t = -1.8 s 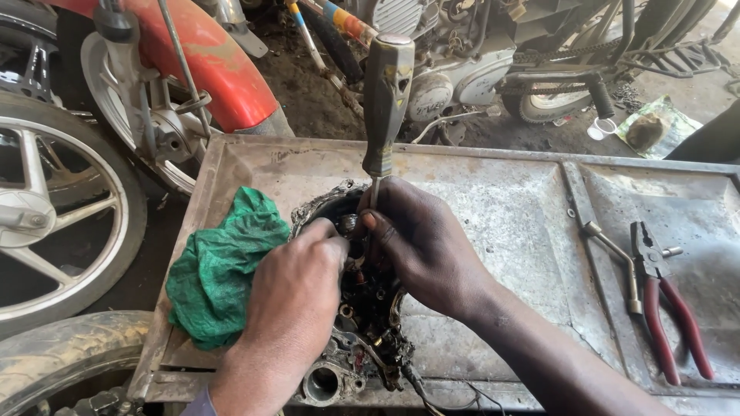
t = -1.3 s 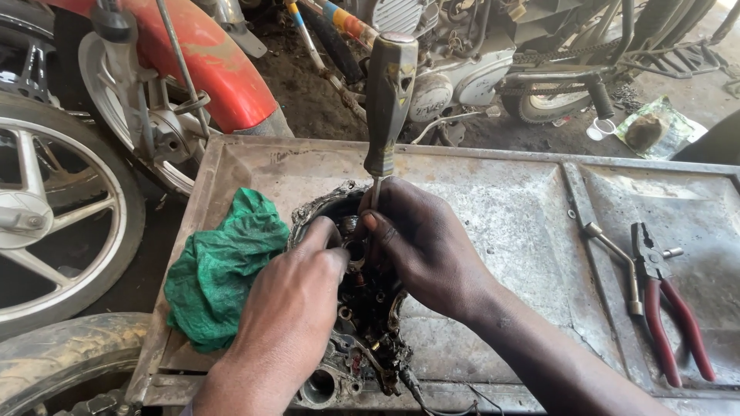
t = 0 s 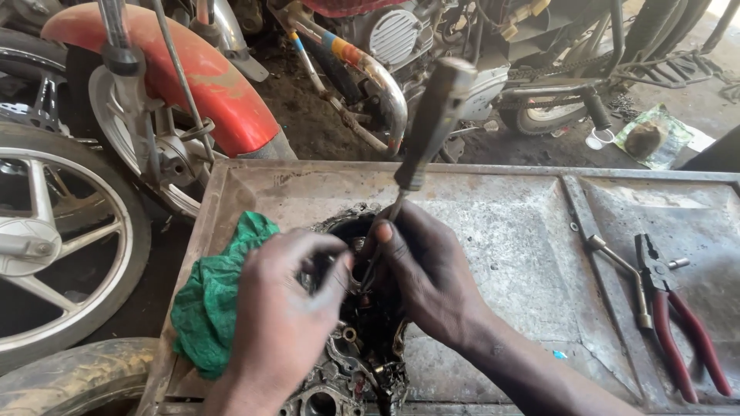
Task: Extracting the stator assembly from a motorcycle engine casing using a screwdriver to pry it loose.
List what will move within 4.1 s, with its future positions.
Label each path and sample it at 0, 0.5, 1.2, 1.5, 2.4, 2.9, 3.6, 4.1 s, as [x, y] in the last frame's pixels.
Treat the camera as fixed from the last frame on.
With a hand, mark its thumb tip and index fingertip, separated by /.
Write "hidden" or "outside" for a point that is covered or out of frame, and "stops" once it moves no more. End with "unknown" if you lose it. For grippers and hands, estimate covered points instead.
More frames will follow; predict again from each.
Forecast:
black and yellow screwdriver: [414, 168] [405, 174] [396, 179] [396, 178] [394, 178] [392, 178] [399, 183] [406, 183]
left hand: [351, 262]/[349, 249] [332, 257]/[333, 259] [332, 257]/[334, 253] [331, 259]/[335, 253] [332, 294]/[339, 263] [330, 280]/[343, 292] [329, 291]/[335, 321] [327, 287]/[338, 306]
right hand: [378, 231]/[373, 247] [372, 233]/[367, 241] [366, 241]/[362, 244] [366, 242]/[357, 243] [360, 244]/[353, 246] [362, 244]/[357, 246] [363, 247]/[363, 249] [365, 243]/[365, 247]

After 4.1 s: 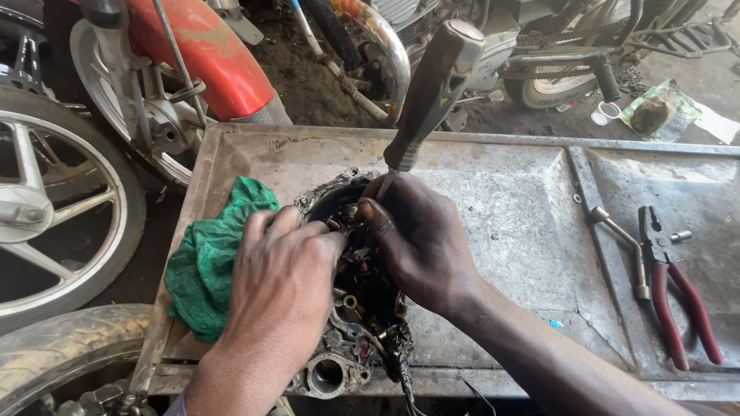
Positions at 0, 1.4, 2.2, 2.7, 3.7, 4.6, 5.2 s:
black and yellow screwdriver: [408, 140] [421, 137] [396, 143] [376, 171] [383, 179] [400, 187] [366, 206]
left hand: [325, 251]/[336, 270] [339, 261]/[330, 250] [347, 262]/[344, 243] [347, 262]/[338, 225] [353, 262]/[349, 237] stops
right hand: [365, 203]/[364, 208] [364, 200]/[359, 210] [354, 212]/[352, 217] [341, 235]/[348, 226] [338, 238]/[339, 219] [338, 247]/[349, 240] [340, 254]/[341, 237]

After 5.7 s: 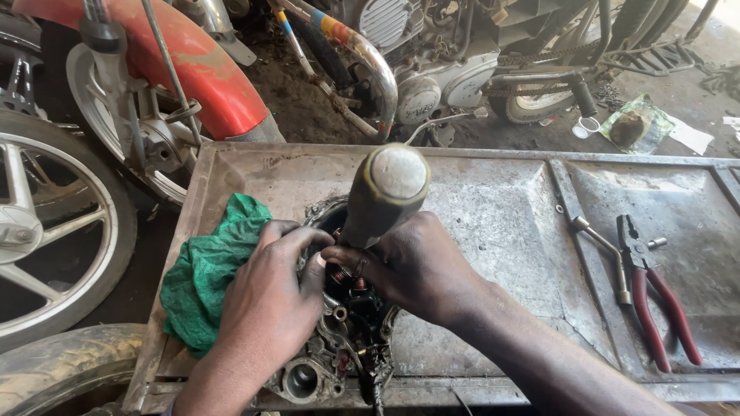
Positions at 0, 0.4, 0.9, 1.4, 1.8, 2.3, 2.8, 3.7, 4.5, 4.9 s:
black and yellow screwdriver: [372, 215] [380, 196] [338, 199] [275, 209] [272, 203] [287, 195] [294, 198] [344, 216] [321, 203] [321, 190]
engine casing with stator: [341, 298] [338, 297] [346, 298] [353, 288] [361, 278] [360, 282] [360, 284] stops
left hand: [325, 260]/[333, 248] [329, 257]/[317, 236] [319, 227]/[308, 176] [331, 215]/[319, 208] [319, 213]/[308, 184] [328, 213]/[299, 180] [298, 218]/[320, 147] [336, 230]/[364, 216] [354, 240]/[306, 204] [332, 222]/[333, 201]
right hand: [330, 259]/[364, 260] [338, 251]/[335, 241] [329, 254]/[333, 240] [324, 261]/[330, 247] [382, 239]/[403, 231] [384, 220]/[389, 202] [379, 217]/[379, 205] [380, 216]/[396, 204] [392, 217]/[402, 230] [391, 217]/[407, 234]

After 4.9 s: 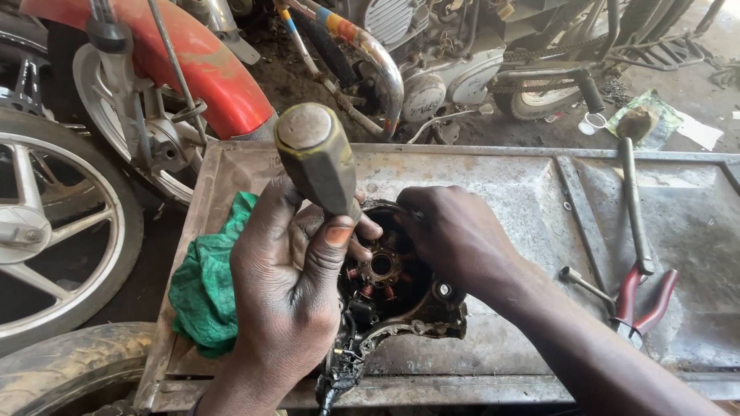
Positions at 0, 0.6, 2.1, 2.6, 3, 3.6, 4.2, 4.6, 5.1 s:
black and yellow screwdriver: [332, 187] [336, 192] [306, 186] [299, 201] [349, 216] [336, 237] [378, 239] [407, 290] [388, 243]
left hand: [344, 219]/[344, 198] [336, 222]/[359, 194] [323, 219]/[331, 188] [345, 218]/[343, 200] [361, 245]/[369, 231] [329, 217]/[359, 238] [326, 254]/[390, 253] [344, 256]/[402, 304] [359, 275]/[399, 246]
right hand: [398, 214]/[415, 231] [410, 222]/[429, 237] [391, 222]/[424, 240] [405, 218]/[426, 245] [395, 227]/[395, 233] [391, 215]/[397, 224] [397, 239]/[396, 230] [391, 244]/[401, 236] [389, 238]/[399, 236]

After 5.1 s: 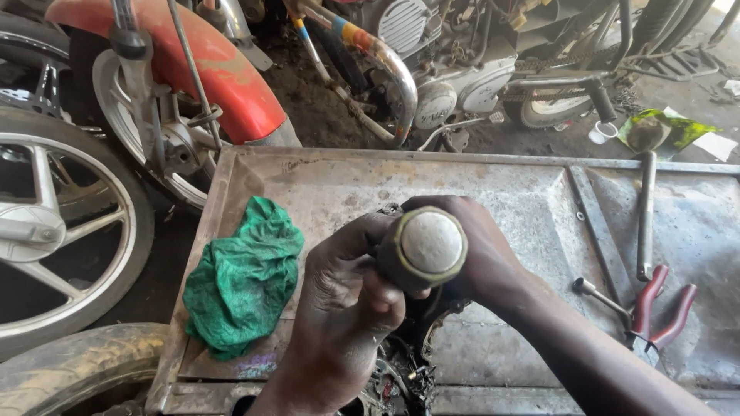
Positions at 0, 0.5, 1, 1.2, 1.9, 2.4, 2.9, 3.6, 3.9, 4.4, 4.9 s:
black and yellow screwdriver: [414, 254] [407, 260] [401, 253] [415, 250] [411, 281] [428, 246] [450, 247] [429, 247] [414, 235] [411, 236] [410, 213]
left hand: [390, 288]/[421, 257] [349, 239]/[417, 265] [401, 300]/[408, 263] [395, 275]/[433, 275] [339, 273]/[417, 296] [441, 281]/[408, 242] [417, 268]/[443, 271] [386, 253]/[424, 278] [376, 245]/[416, 273] [430, 277]/[399, 230] [405, 249]/[417, 251]
right hand: [403, 247]/[413, 244] [395, 256]/[399, 236] [399, 242]/[408, 240] [397, 235]/[414, 247] [400, 231]/[409, 248] [402, 233]/[418, 252] [390, 243]/[407, 244] [402, 229]/[403, 215] [399, 231]/[403, 223] [394, 229]/[407, 232] [416, 227]/[424, 244]

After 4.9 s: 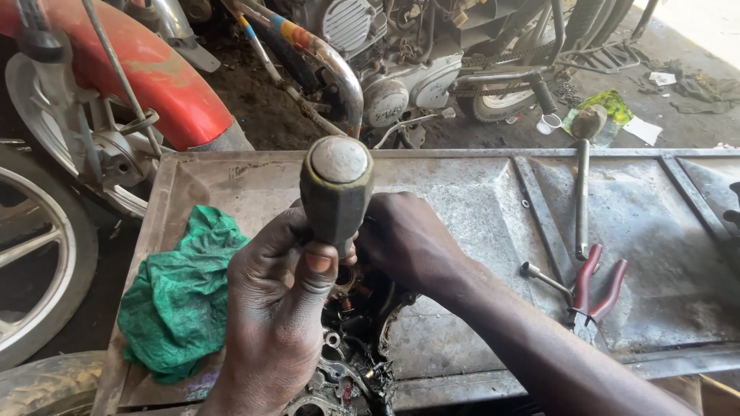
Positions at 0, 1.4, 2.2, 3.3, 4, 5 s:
black and yellow screwdriver: [335, 210] [410, 136] [382, 159] [393, 156] [399, 164] [397, 175]
engine casing with stator: [350, 310] [377, 262] [363, 268] [365, 269] [370, 273] [369, 278]
left hand: [327, 248]/[348, 248] [414, 167]/[415, 161] [361, 243]/[335, 184] [357, 255]/[339, 192] [364, 251]/[360, 235] [365, 252]/[355, 237]
right hand: [364, 224]/[372, 241] [402, 204]/[415, 192] [374, 197]/[401, 62] [386, 187]/[416, 76] [390, 192]/[413, 88] [360, 199]/[414, 107]

